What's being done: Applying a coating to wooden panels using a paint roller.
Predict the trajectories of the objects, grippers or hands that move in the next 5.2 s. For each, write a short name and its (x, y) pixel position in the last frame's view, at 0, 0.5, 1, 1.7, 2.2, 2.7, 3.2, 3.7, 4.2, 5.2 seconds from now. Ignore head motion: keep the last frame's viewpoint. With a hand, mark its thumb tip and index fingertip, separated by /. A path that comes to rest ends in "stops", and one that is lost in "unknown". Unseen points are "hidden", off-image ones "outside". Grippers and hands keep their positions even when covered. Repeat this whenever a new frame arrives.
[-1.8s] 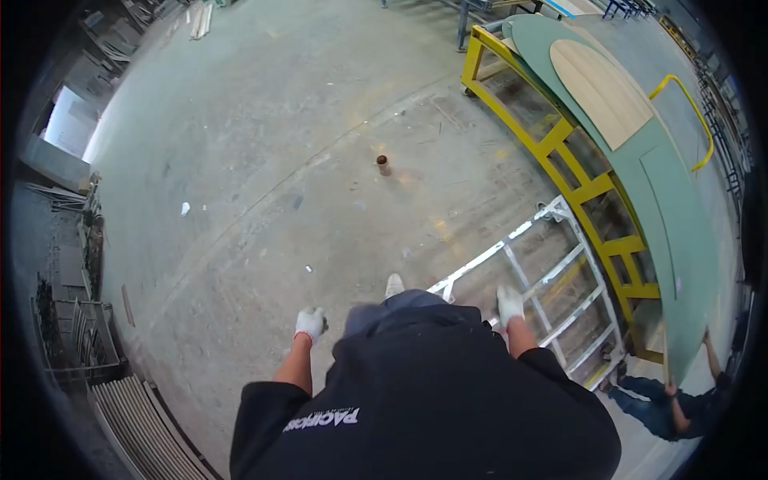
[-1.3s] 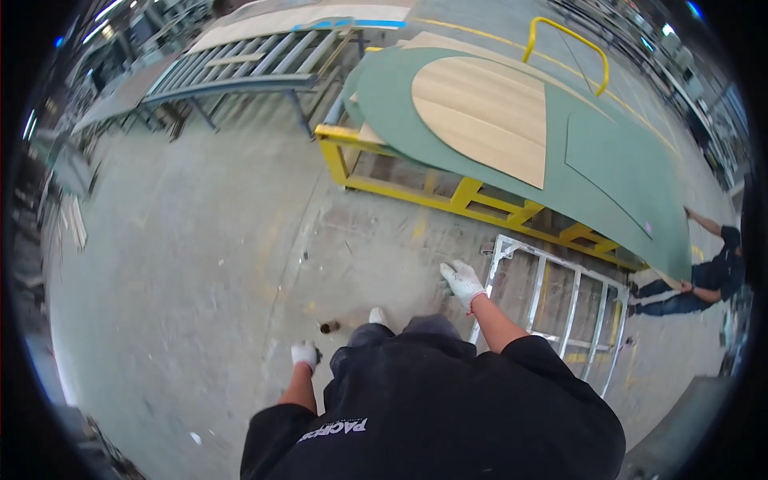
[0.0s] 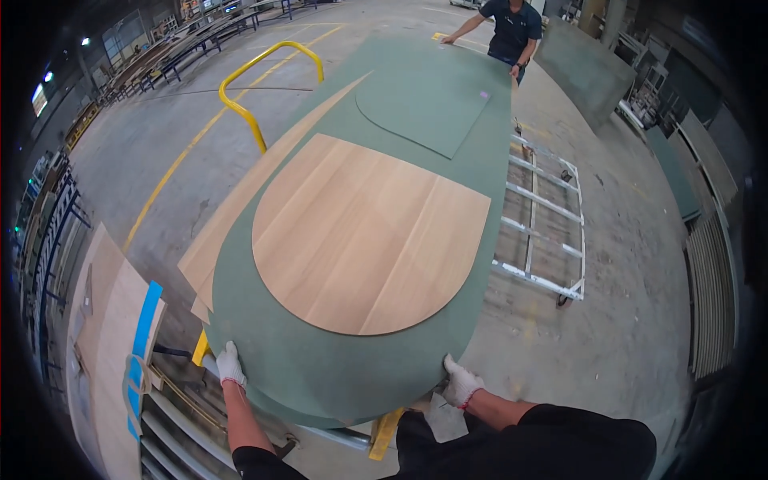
green panel bundle with rounded wood-grain piece: (390, 192) (413, 200) (417, 219) (417, 211) (427, 211) (386, 211) (416, 203) (470, 214) (551, 245) (499, 301)
left hand: (230, 342)/(237, 344) (261, 379)/(276, 379) (294, 408)/(307, 400) (250, 315)/(243, 326) (268, 339)/(278, 333) unknown
right hand: (448, 356)/(438, 361) (493, 377)/(488, 370) (501, 389)/(489, 388) (536, 380)/(513, 378) (552, 373)/(530, 369) (458, 398)/(436, 403) (468, 392)/(459, 390) (553, 386)/(542, 388) (628, 358)/(619, 369) (553, 360)/(554, 360)

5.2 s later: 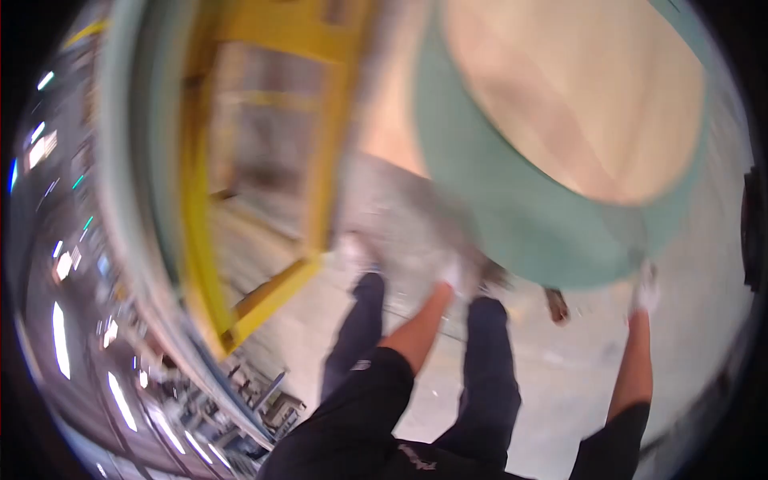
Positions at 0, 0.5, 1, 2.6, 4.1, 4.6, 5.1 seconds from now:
green panel bundle with rounded wood-grain piece: (558, 84) outside stops
green oval panel with wood offcuts: (138, 156) (138, 156) (140, 74) outside outside outside outside
left hand: (452, 267)/(452, 261) (301, 346)/(316, 332) (161, 229)/(167, 229) (163, 235)/(179, 226) (188, 285)/(193, 278) (117, 143)/(132, 159) (149, 200)/(166, 219)
right hand: (635, 252)/(637, 251) (364, 328)/(375, 320) (246, 318)/(263, 313) (186, 224)/(206, 227) (549, 401)/(541, 365) (450, 287)/(438, 265) (617, 331)/(615, 308)

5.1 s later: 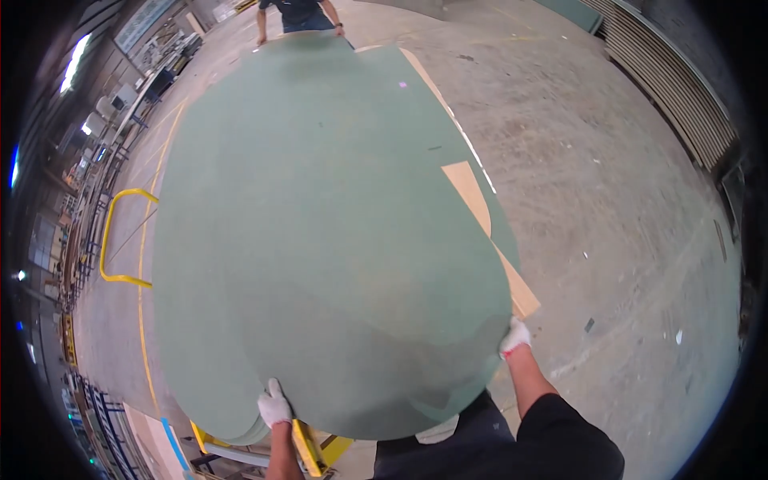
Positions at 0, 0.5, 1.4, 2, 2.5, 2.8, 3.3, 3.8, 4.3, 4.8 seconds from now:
green oval panel with wood offcuts: (354, 210) (425, 222) (408, 220) (408, 220) (408, 220) (421, 195) (392, 196) (390, 198) (389, 206) (389, 207)
left hand: (268, 384)/(270, 400) (387, 357)/(386, 371) (387, 386)/(383, 386) (395, 383)/(401, 392) (505, 342)/(495, 344) (539, 285)/(532, 282) (515, 283)/(506, 277) (512, 279)/(506, 273) stops
right hand: (506, 317)/(494, 313) (569, 290)/(560, 289) (517, 317)/(523, 315) (536, 373)/(538, 374) (560, 422)/(555, 431) (566, 402)/(561, 407) (583, 368)/(579, 373) (587, 358)/(584, 365) stops

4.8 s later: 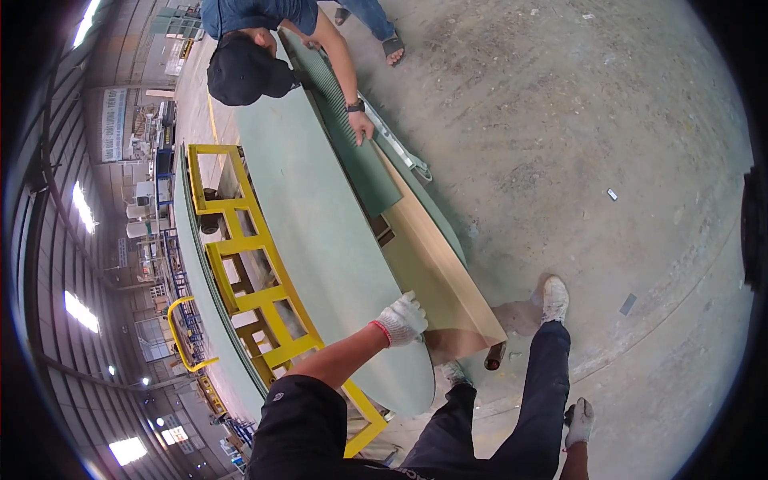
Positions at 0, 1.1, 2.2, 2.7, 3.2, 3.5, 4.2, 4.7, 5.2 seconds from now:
green oval panel with wood offcuts: (324, 234) (304, 236) (330, 231) (331, 245) stops
green round-ended panel bundle: (202, 294) (202, 294) (202, 294) (202, 294) (202, 294) (202, 294) (231, 377) stops
left hand: (417, 339)/(414, 325) (403, 339)/(398, 338) (447, 316)/(446, 299) (431, 430)/(428, 422) outside outside (281, 441)/(285, 442) (281, 428)/(287, 429) (275, 428)/(279, 429)
right hand: (582, 399)/(576, 404) (453, 293)/(461, 285) (498, 263)/(504, 256) (626, 363)/(624, 370) (522, 443)/(527, 439) (403, 445)/(413, 438) (293, 434)/(307, 430) (298, 436)/(309, 431) (276, 417)/(289, 413)

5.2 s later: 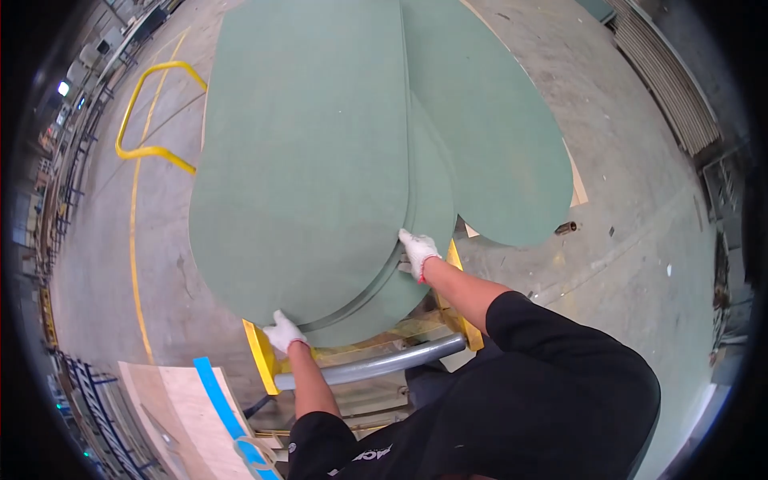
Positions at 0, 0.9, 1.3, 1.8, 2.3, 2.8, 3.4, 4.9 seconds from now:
green round-ended panel bundle: (306, 138) (319, 165) (302, 164) (306, 151) (327, 129) (389, 128) (478, 109) (472, 102)
left hand: (275, 311)/(273, 322) (265, 320)/(269, 318) (298, 291)/(298, 318) (309, 290)/(320, 286) (364, 295)/(367, 292) (374, 242)/(371, 240) (553, 223)/(547, 221) (456, 267)/(441, 275)
right hand: (400, 228)/(405, 237) (394, 77)/(402, 83) (400, 67)/(396, 76) (403, 64)/(401, 73) (435, 108)/(420, 123) (511, 173)/(497, 188) (589, 160)/(580, 163) (520, 196)/(514, 204)

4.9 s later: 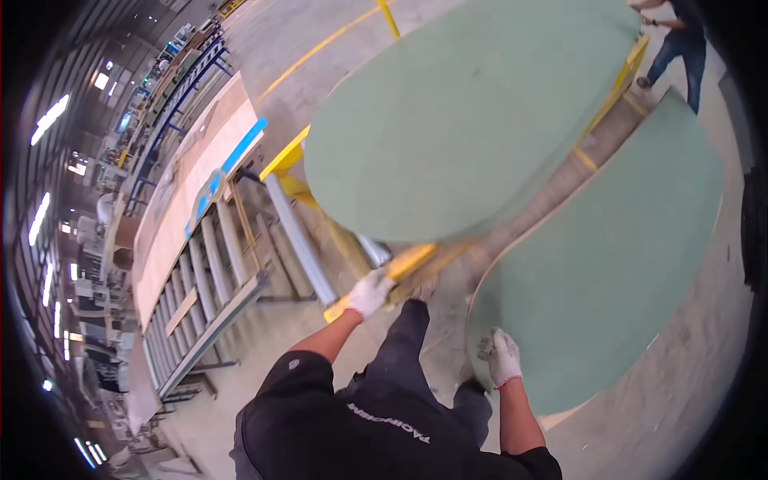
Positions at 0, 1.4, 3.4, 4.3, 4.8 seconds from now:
green round-ended panel bundle with dark mark: (468, 120) (459, 68) (615, 319) (639, 326) (639, 326)
left hand: (391, 281)/(384, 272) (340, 164)/(347, 163) (461, 265)/(466, 271) (466, 323)/(459, 316) (477, 400)/(476, 389)
right hand: (501, 336)/(494, 335) (412, 197)/(406, 202) (550, 419)/(549, 408) (539, 426)/(537, 423) (498, 478)/(505, 475)

